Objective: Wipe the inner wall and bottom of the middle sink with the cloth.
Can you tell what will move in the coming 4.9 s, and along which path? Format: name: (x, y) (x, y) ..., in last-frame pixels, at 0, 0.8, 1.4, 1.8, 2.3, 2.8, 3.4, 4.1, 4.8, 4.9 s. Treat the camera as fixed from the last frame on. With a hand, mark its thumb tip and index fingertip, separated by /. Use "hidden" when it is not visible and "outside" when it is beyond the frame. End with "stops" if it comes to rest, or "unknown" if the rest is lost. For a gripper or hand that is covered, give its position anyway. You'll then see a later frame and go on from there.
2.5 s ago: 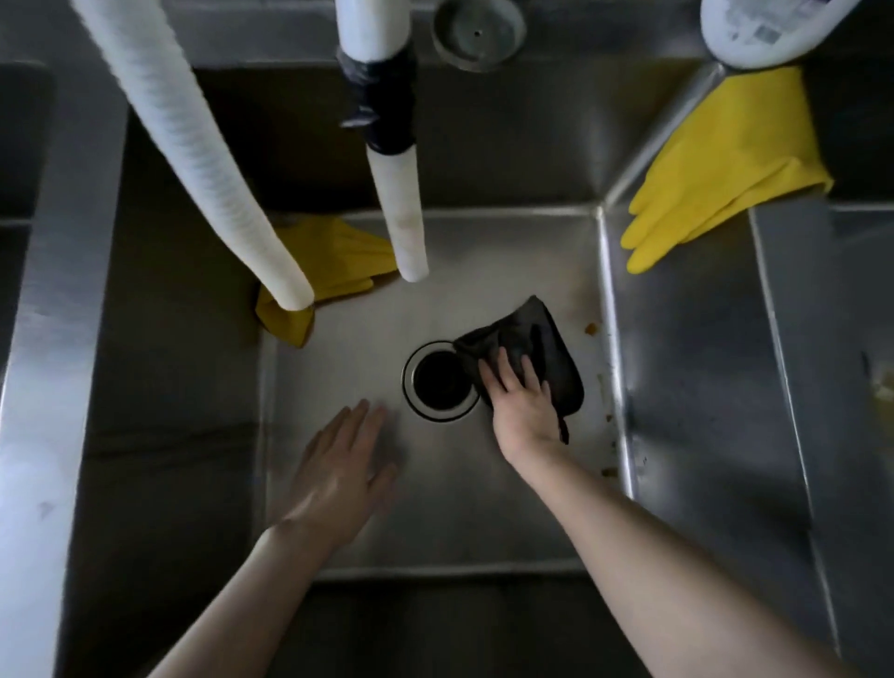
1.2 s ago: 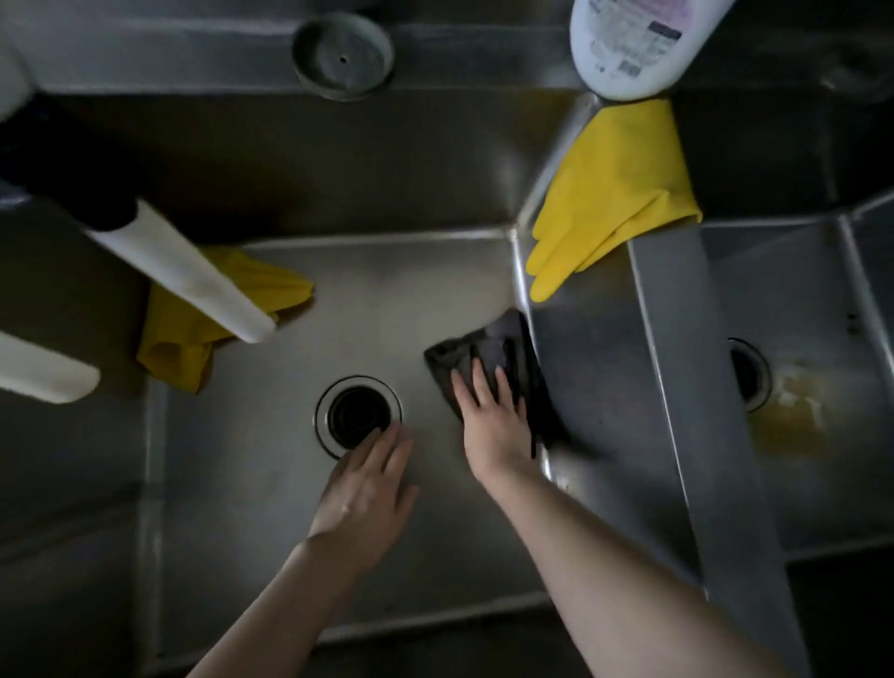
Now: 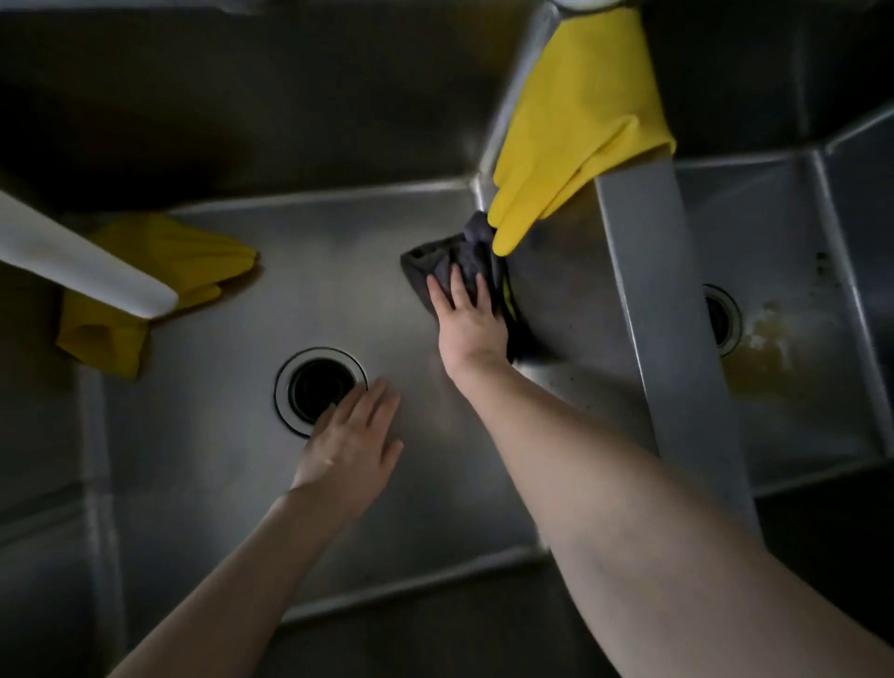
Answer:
dark gray and yellow cloth: (461, 282) (482, 519) (352, 597) (393, 647) outside outside (466, 567) (572, 440) (517, 272) (520, 282)
left hand: (396, 439)/(392, 391) (322, 567)/(333, 503) (244, 609)/(259, 536) outside/(272, 584) outside/(256, 676) outside/(257, 647) (274, 649)/(322, 546) (456, 498)/(462, 436) (449, 467)/(460, 392) (452, 473)/(463, 395)
right hand: (456, 312)/(434, 271) (475, 563)/(454, 523) (306, 636)/(328, 599) (377, 674)/(352, 657) outside outside (478, 596)/(411, 586) (577, 519)/(565, 485) (504, 277)/(502, 265) (504, 294)/(505, 280)

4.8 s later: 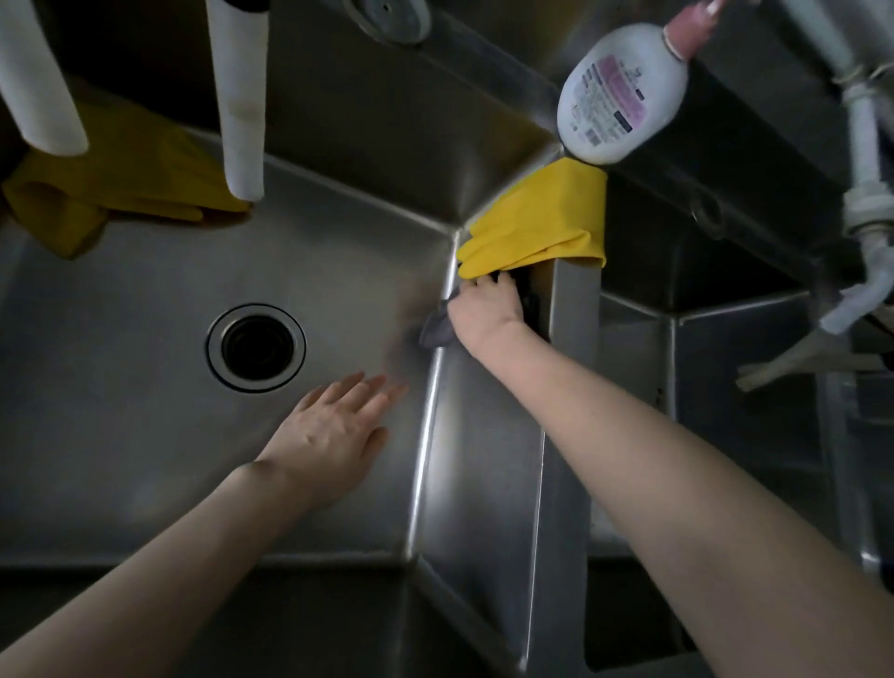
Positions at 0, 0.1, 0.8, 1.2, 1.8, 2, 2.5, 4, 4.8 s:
dark gray and yellow cloth: (472, 310) (470, 320) (472, 393) (476, 381) (504, 516) (559, 539) (617, 507) (556, 460) (536, 356)
left hand: (384, 429)/(403, 381) (384, 435)/(405, 384) (396, 453)/(415, 390) (427, 457)/(424, 392) (373, 503)/(378, 468) (390, 514)/(394, 483) (598, 501)/(595, 455) (613, 444)/(612, 399) (607, 432)/(605, 380)
right hand: (462, 309)/(462, 301) (456, 323)/(458, 315) (459, 392)/(456, 390) (459, 380)/(451, 384) (488, 544)/(472, 541) (558, 580)/(516, 555) (658, 552)/(636, 518) (544, 489)/(531, 452) (514, 372)/(514, 333)

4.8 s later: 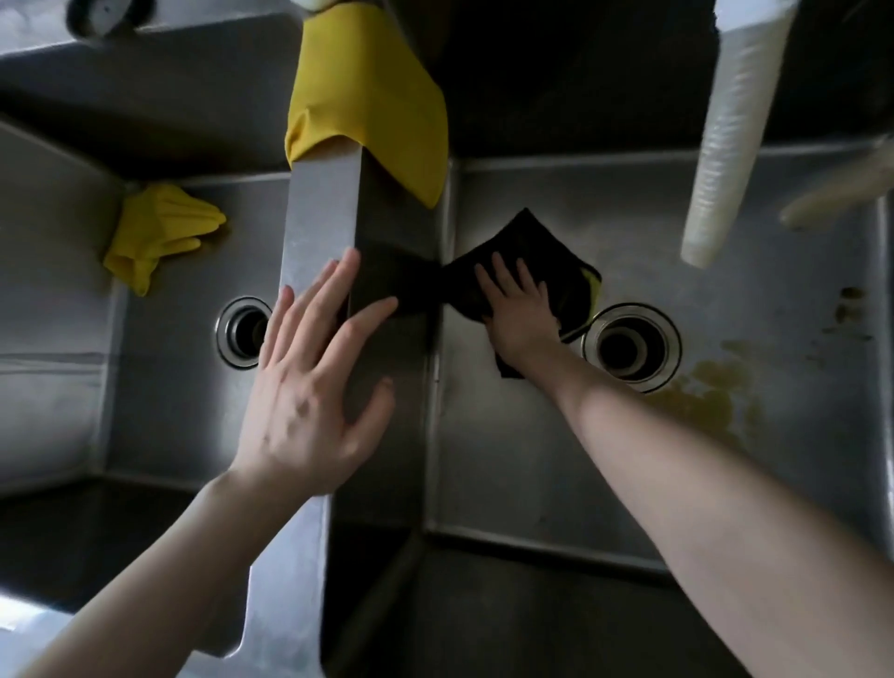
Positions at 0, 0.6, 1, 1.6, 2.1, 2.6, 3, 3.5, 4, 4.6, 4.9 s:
dark gray and yellow cloth: (524, 284) (492, 436) (522, 284) (529, 466) (677, 443) (616, 408) (763, 444) (763, 364) (814, 364) (593, 300) (711, 310)
left hand: (388, 378)/(390, 303) (388, 378)/(390, 309) (370, 364)/(381, 294) (382, 369)/(380, 297) (404, 377)/(397, 293) (547, 399)/(541, 341) (554, 462)/(551, 390) (565, 432)/(561, 367) (551, 446)/(549, 393) (542, 428)/(530, 393) (544, 441)/(537, 390)
right hand: (490, 312)/(479, 262) (494, 490)/(461, 479) (485, 312)/(471, 274) (531, 533)/(494, 510) (673, 494)/(629, 447) (578, 457)/(555, 408) (717, 461)/(730, 409) (715, 408)/(695, 348) (773, 394)/(773, 341) (582, 369)/(553, 329) (700, 335)/(691, 287)

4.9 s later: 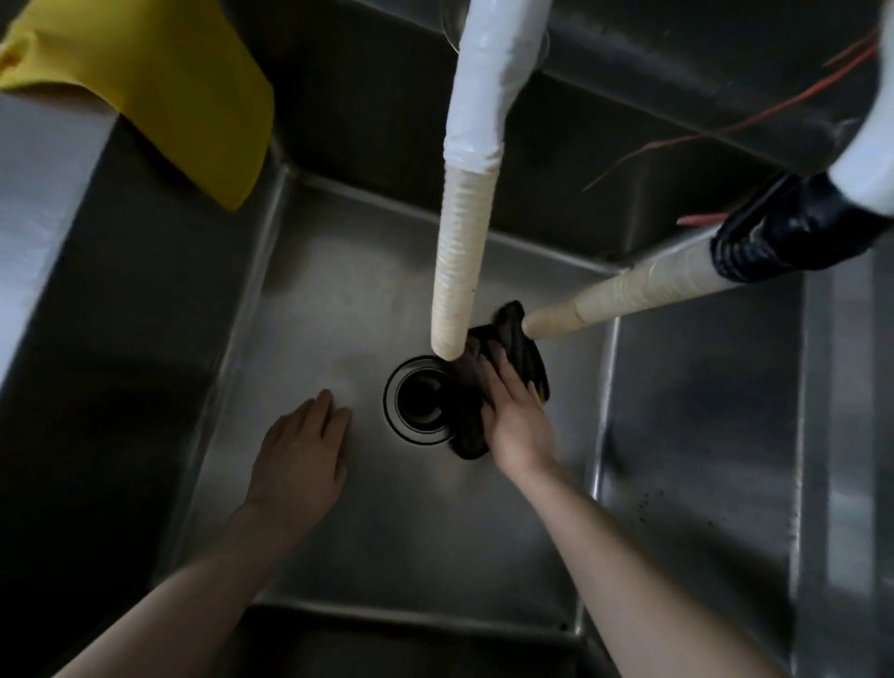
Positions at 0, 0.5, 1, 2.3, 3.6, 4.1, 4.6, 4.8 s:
dark gray and yellow cloth: (496, 377) (509, 346) (328, 328) (522, 638) (587, 524) (578, 593) (667, 584) (681, 435)
left hand: (325, 486)/(332, 430) (322, 469)/(331, 417) (296, 440)/(298, 414) (393, 600)/(431, 546) (395, 563)/(409, 539) (360, 582)/(400, 543) (490, 591)/(520, 534) (520, 590)/(545, 525)
right hand: (484, 398)/(485, 353) (477, 345)/(495, 310) (305, 388)/(280, 345) (488, 659)/(485, 647) (581, 563)/(570, 525) (569, 657)/(564, 631) (652, 656)/(647, 614) (664, 476)/(659, 450)

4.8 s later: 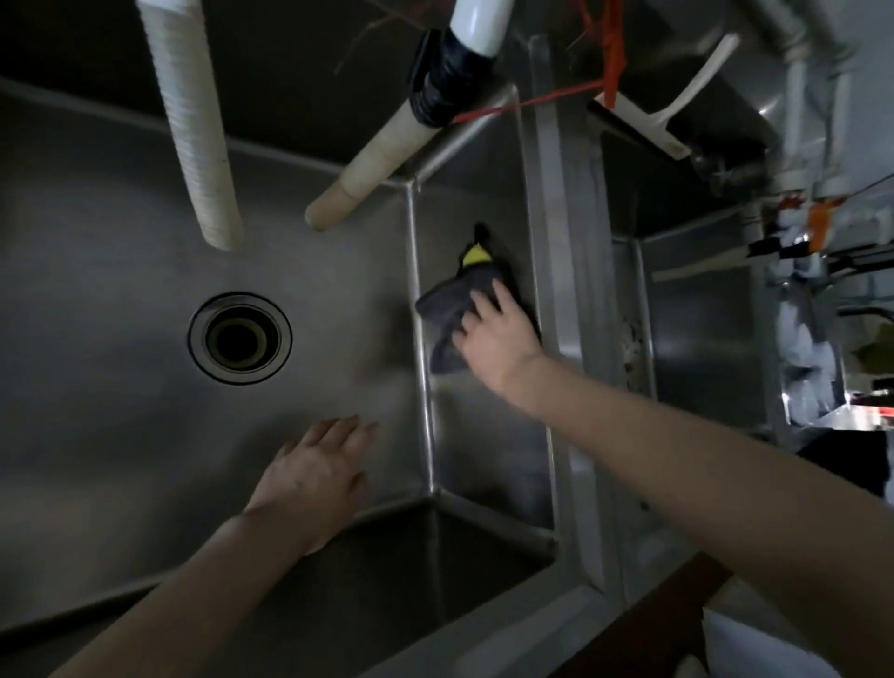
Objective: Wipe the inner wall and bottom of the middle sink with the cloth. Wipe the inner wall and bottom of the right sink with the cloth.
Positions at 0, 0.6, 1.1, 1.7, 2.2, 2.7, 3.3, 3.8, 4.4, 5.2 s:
dark gray and yellow cloth: (469, 308) (495, 424) (486, 209) (515, 453) (523, 428) (630, 400) (673, 375) (648, 343) (561, 390) (526, 362)
left hand: (370, 463)/(381, 408) (388, 434)/(392, 381) (384, 422)/(388, 368) (349, 466)/(365, 398) (398, 499)/(412, 426) (590, 468)/(598, 410) (646, 403)/(652, 365) (670, 364)/(647, 338) (597, 381)/(592, 354) (628, 349)/(619, 302)
right hand: (463, 341)/(458, 325) (523, 490)/(517, 472) (490, 243)/(484, 241) (535, 542)/(529, 524) (530, 473)/(530, 482) (653, 432)/(621, 418) (676, 400)/(669, 376) (657, 349)/(645, 331) (570, 439)/(551, 410) (533, 416)/(516, 390)

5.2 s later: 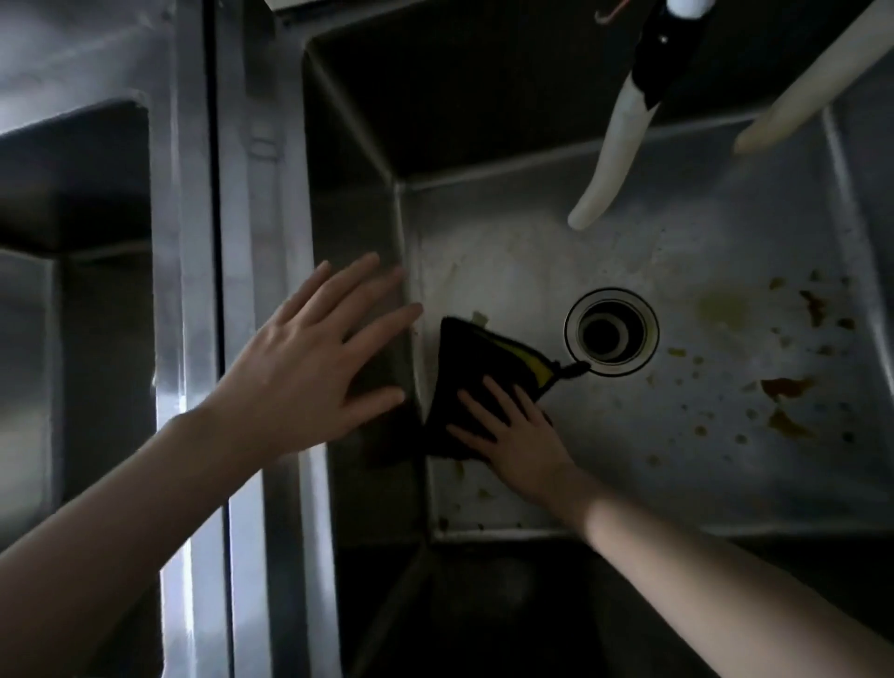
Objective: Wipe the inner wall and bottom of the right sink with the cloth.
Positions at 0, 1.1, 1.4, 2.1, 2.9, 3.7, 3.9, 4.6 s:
dark gray and yellow cloth: (489, 386) (433, 383) (383, 310) (376, 360) (422, 537) (495, 480) (580, 465) (506, 496)
left hand: (403, 391)/(412, 303) (346, 369)/(322, 244) (313, 326)/(313, 236) (306, 326)/(323, 248) (321, 331)/(323, 259) (398, 498)/(393, 442) (396, 500)/(392, 445) (394, 498)/(386, 449)
right hand: (495, 467)/(457, 427) (390, 389)/(394, 349) (357, 291)/(359, 249) (358, 370)/(357, 311) (436, 564)/(397, 518) (507, 507)/(461, 490) (606, 491)/(548, 479) (513, 538)/(482, 536)

